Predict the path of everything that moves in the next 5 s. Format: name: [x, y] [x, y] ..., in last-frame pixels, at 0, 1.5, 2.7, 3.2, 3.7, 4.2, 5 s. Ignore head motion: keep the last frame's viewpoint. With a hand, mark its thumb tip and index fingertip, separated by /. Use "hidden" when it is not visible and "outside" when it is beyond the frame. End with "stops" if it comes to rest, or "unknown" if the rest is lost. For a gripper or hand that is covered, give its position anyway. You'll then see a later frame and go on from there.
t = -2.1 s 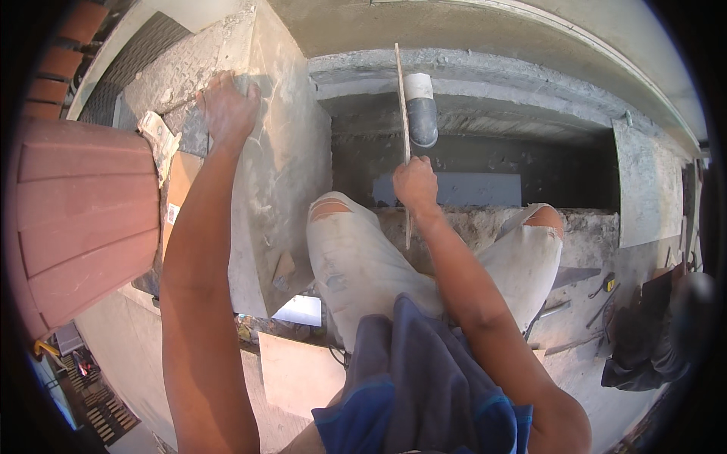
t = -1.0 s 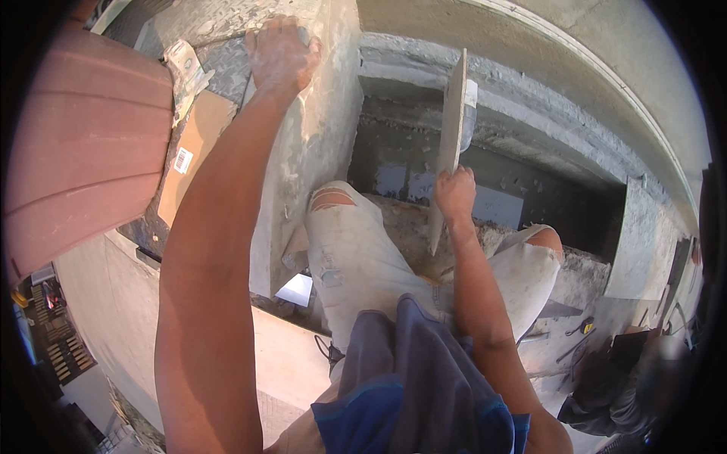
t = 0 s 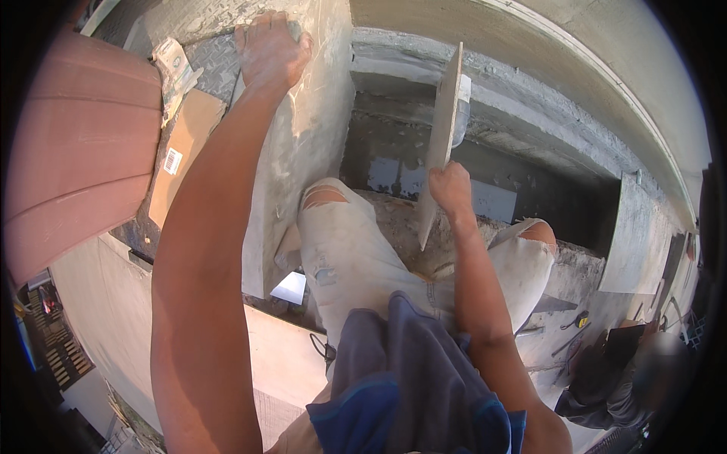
small worn plywood board: [442, 142] [481, 152] stops
left hand: [305, 33]/[278, 13] [295, 36]/[270, 15] stops
right hand: [436, 170]/[441, 175] [480, 178]/[484, 180] [477, 180]/[479, 184] unknown

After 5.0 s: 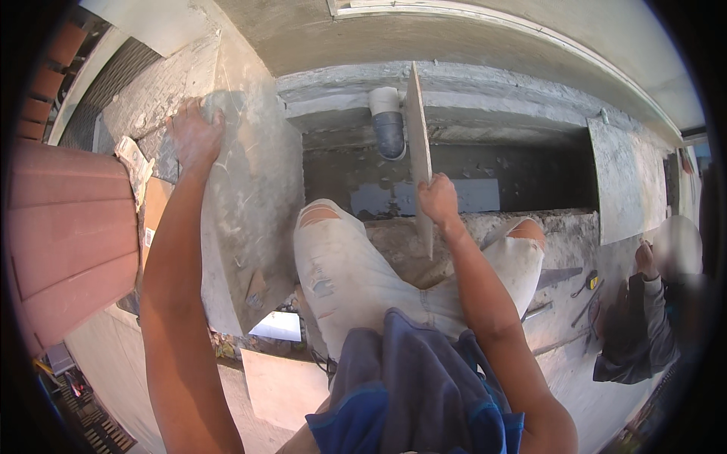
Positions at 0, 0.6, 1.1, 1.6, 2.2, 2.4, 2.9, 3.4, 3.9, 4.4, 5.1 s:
small worn plywood board: [420, 155] [425, 160] [424, 157] [379, 155] [375, 159] stops
right hand: [425, 183]/[428, 184] [420, 183]/[424, 184] [425, 183]/[430, 184] [382, 184]/[388, 183] [378, 187]/[385, 186] [377, 184]/[385, 185] [366, 199]/[386, 196] [373, 229]/[392, 226] [381, 233]/[389, 231] [376, 224]/[397, 224] [397, 167]/[393, 139]

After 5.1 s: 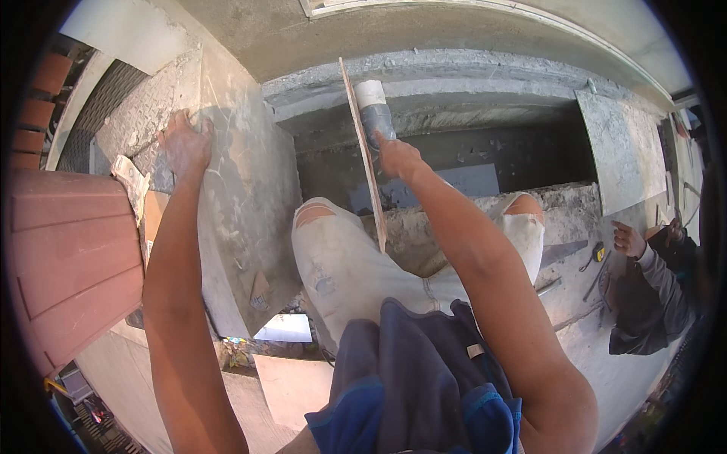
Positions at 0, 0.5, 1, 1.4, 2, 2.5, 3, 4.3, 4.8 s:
small worn plywood board: [366, 155] [366, 155] [366, 155] [395, 155] [409, 148] [410, 149] [419, 134] [367, 140] [363, 141]
right hand: [386, 157]/[380, 130] [534, 159]/[537, 157] [360, 159]/[349, 143] [391, 141]/[408, 132] [393, 210]/[420, 185] [394, 212]/[417, 176] [430, 190]/[443, 179] [377, 189]/[384, 178] [370, 192]/[376, 185]

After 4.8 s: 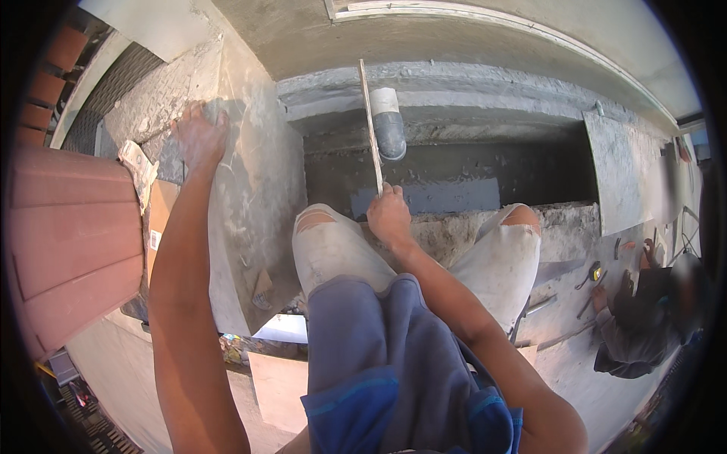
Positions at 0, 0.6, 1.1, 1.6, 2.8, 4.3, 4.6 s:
small worn plywood board: [375, 148] [374, 149] [373, 147] [373, 147] [375, 147] [453, 177] [425, 190]
right hand: [378, 199]/[384, 192] [376, 198]/[382, 194] [374, 199]/[380, 195] [376, 198]/[381, 196] [377, 198]/[382, 192] [483, 207]/[481, 201] [470, 226]/[465, 214]

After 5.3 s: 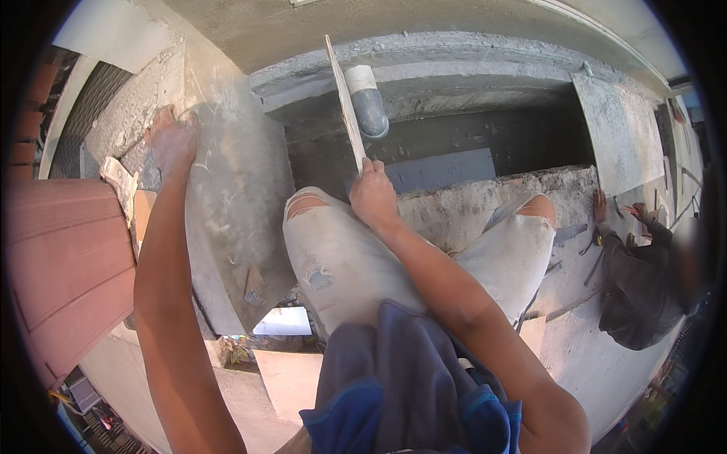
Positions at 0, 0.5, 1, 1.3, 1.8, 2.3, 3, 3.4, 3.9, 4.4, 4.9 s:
small worn plywood board: [351, 123] [350, 122] [351, 120] [344, 120] [349, 118] [350, 121] [354, 116] [358, 117] [353, 113] [354, 104] [582, 112]
right hand: [361, 178]/[368, 164] [362, 180]/[368, 163] [361, 181]/[366, 166] [358, 175]/[362, 162] [361, 173]/[366, 161] [358, 177]/[363, 160] [364, 167]/[369, 153] [367, 165]/[371, 159] [359, 168]/[365, 165] [361, 165]/[365, 159] [605, 209]/[601, 188]

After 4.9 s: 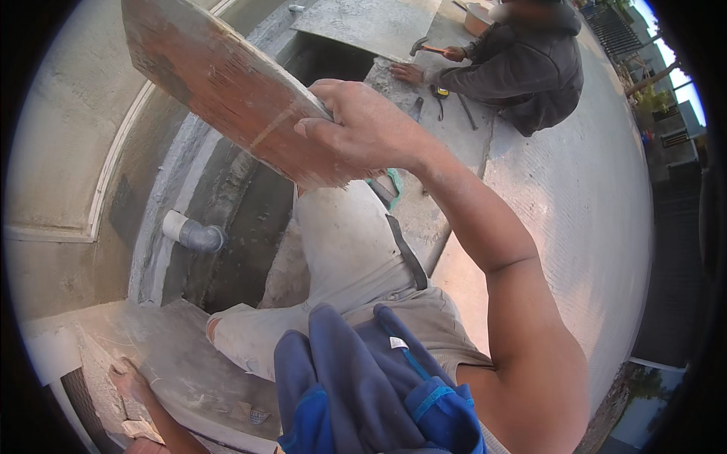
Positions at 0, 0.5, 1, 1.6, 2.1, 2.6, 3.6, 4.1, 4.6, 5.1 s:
small worn plywood board: [244, 91] [503, 172] [526, 238] [456, 192] [442, 194] stops
large brown plywood sheet: [471, 284] [471, 284] [471, 284] [471, 284] [471, 284] [518, 271] [537, 317] [539, 253] [526, 129] outside
left hand: [119, 356]/[107, 364] [118, 356]/[105, 362] [120, 360]/[111, 359] [118, 362]/[108, 366] [120, 375]/[110, 378] [121, 369]/[111, 374] [127, 374]/[115, 376] [125, 361]/[113, 366] stops
right hand: [309, 131]/[305, 115] [543, 217]/[539, 209] [546, 261]/[546, 257] [467, 218]/[459, 218] [416, 282]/[420, 281] [420, 289]/[421, 285] [537, 340]/[543, 344] [554, 282]/[562, 294] [601, 142]/[607, 153] unknown

